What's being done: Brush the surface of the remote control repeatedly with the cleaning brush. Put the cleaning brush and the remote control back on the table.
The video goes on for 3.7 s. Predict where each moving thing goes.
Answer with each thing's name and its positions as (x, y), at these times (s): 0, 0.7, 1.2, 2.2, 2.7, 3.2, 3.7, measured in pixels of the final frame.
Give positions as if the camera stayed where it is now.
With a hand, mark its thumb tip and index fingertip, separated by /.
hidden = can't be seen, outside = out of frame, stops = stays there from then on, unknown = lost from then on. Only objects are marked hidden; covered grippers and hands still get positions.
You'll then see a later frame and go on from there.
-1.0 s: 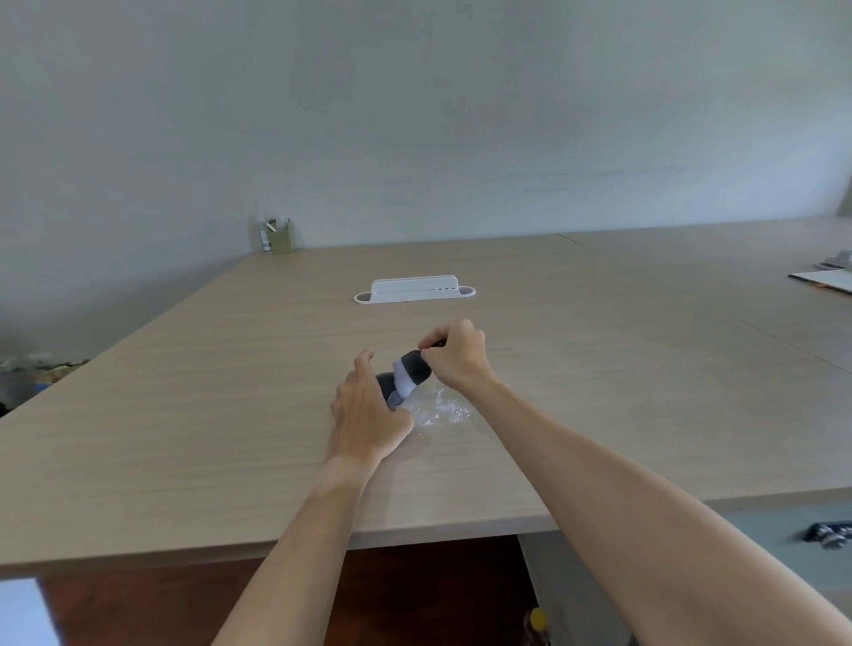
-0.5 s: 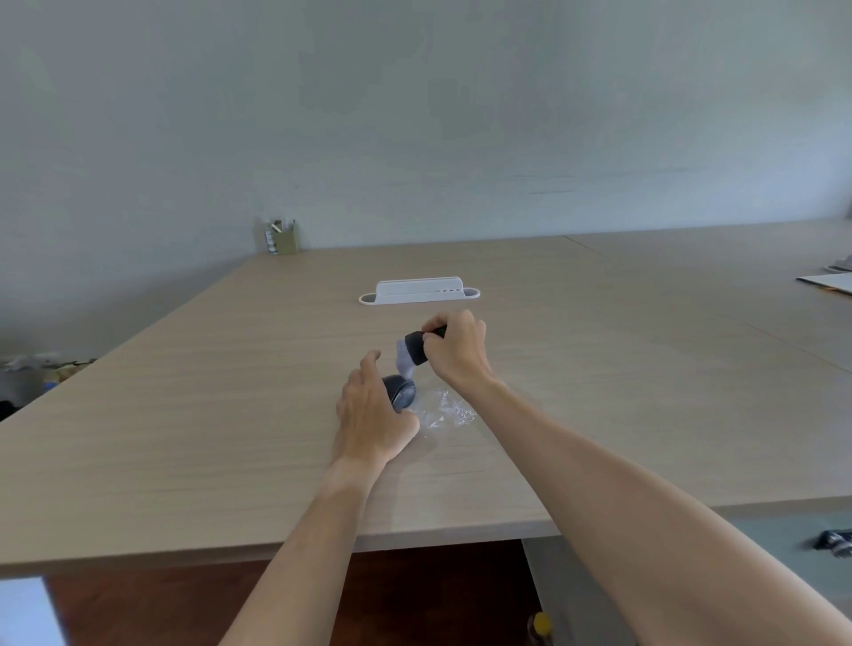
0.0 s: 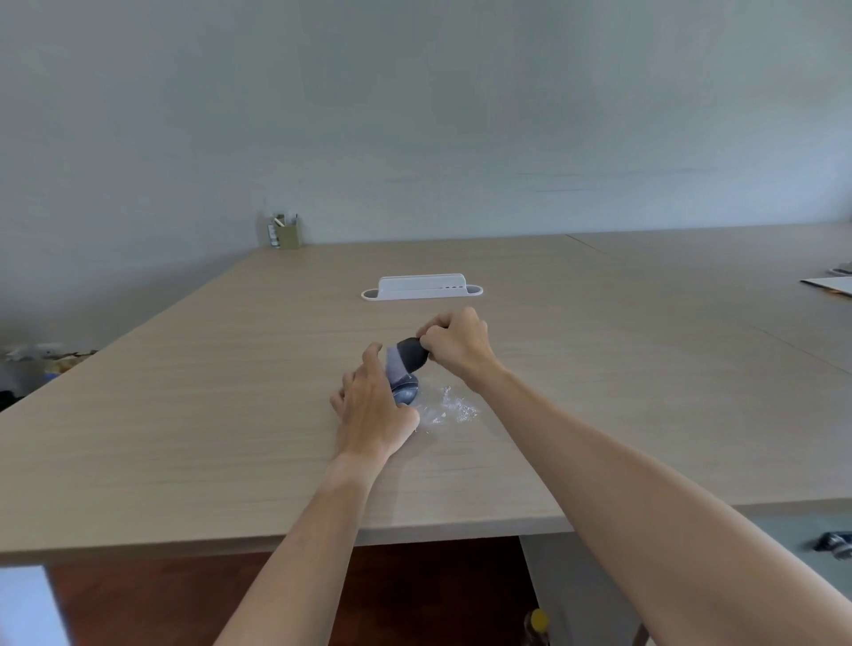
black cleaning brush with pale bristles: (411, 354) (424, 348) (416, 366) (415, 362) (468, 352) (471, 384) (466, 389)
left hand: (395, 412)/(380, 347) (389, 404)/(387, 348) (419, 384)/(388, 377) (416, 388)/(389, 384) (411, 397)/(402, 383) (417, 395)/(407, 362) (376, 382)/(379, 359)
right hand: (438, 343)/(425, 348) (453, 340)/(433, 342) (445, 355)/(431, 360) (440, 355)/(429, 355) (499, 365)/(498, 363) (496, 414)/(498, 416) (477, 372)/(471, 360)

